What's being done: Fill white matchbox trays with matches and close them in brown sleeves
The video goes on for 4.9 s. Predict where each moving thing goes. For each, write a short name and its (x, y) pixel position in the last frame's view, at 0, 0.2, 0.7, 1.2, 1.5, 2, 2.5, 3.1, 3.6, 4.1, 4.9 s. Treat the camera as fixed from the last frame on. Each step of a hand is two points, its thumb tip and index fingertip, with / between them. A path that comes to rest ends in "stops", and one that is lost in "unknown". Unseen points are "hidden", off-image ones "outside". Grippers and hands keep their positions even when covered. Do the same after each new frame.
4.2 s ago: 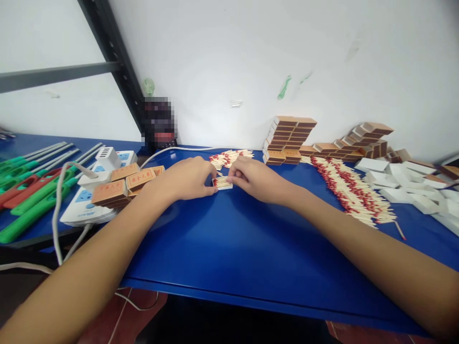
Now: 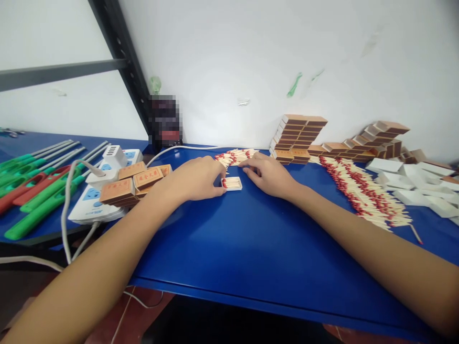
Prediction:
red-tipped match: (237, 166) (237, 166) (237, 171) (233, 178) (231, 180) hidden hidden hidden hidden hidden hidden
left hand: (223, 190)/(220, 186) (223, 190)/(220, 186) (223, 191)/(220, 186) (223, 190)/(221, 186) (223, 190)/(220, 186) (224, 190)/(220, 187) (224, 190)/(221, 187) (225, 187)/(220, 189) (231, 189)/(224, 185) (231, 190)/(226, 184) (237, 193)/(230, 182)
right hand: (246, 170)/(239, 168) (246, 169)/(239, 166) (244, 170)/(244, 172) (242, 175)/(244, 178) (240, 181)/(241, 182) (237, 178)/(238, 181) (238, 179)/(238, 179) (238, 179)/(241, 179) (238, 179)/(240, 182) (239, 180)/(237, 184) (258, 170)/(259, 174)

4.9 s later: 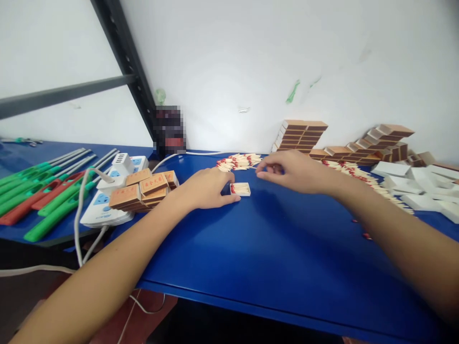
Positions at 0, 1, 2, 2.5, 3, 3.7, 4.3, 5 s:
white matchbox tray with matches: (240, 189) (245, 190) (252, 190) (252, 193) (256, 190) hidden hidden hidden
brown matchbox sleeve: (337, 150) (333, 146) (277, 191) (278, 190) (271, 189) (262, 210) (286, 155) (282, 155)
left hand: (238, 197)/(231, 187) (241, 198)/(238, 189) (249, 198)/(244, 192) (250, 202)/(247, 191) (271, 206)/(259, 184) (269, 243)/(266, 186) (257, 191)/(242, 179) (260, 201)/(244, 189)
right hand: (258, 175)/(260, 178) (336, 148)/(330, 150) (277, 202)/(274, 193) (276, 200)/(271, 188) (271, 198)/(261, 185) (266, 218)/(249, 203) (281, 161)/(281, 152) (278, 163)/(271, 157)

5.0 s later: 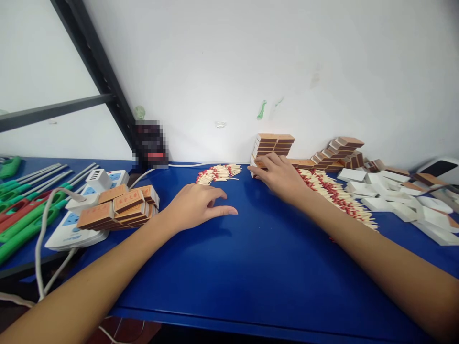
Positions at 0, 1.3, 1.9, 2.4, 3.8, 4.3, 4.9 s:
right hand: (257, 174)/(251, 168) (267, 173)/(267, 165) (276, 165)/(284, 163) (275, 172)/(284, 169) (262, 176)/(253, 170) (263, 170)/(264, 161) (259, 173)/(264, 161)

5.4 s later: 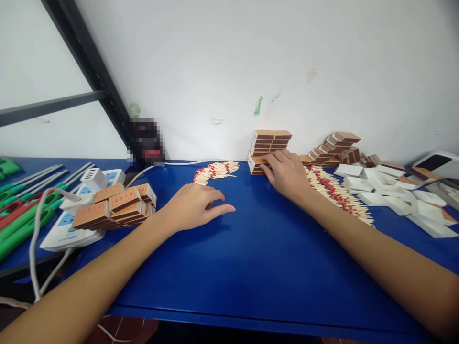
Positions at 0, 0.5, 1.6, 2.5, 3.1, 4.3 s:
brown matchbox sleeve: (304, 158) (304, 158) (302, 157) (289, 145) (221, 206) (221, 206)
left hand: (235, 209)/(222, 206) (231, 206)/(221, 204) (223, 202)/(219, 201) (220, 194)/(216, 190) (195, 186)/(194, 174) (221, 181)/(215, 163)
right hand: (263, 164)/(262, 162) (265, 164)/(259, 160) (301, 162)/(297, 157) (288, 153)/(283, 147) (233, 183)/(232, 186) (213, 165)/(215, 167)

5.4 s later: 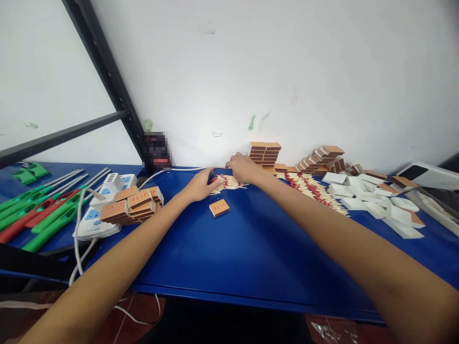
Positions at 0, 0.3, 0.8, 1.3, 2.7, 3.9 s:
red-tipped match: hidden hidden hidden (226, 165) (222, 197) (233, 195)
left hand: (224, 180)/(217, 171) (220, 183)/(213, 171) (216, 190)/(210, 182) (212, 195)/(209, 194) (217, 215)/(211, 207) (220, 209)/(221, 199)
right hand: (234, 169)/(227, 170) (231, 168)/(226, 169) (225, 170)/(229, 169) (230, 170)/(233, 173) (225, 197)/(226, 198) (240, 197)/(237, 197)

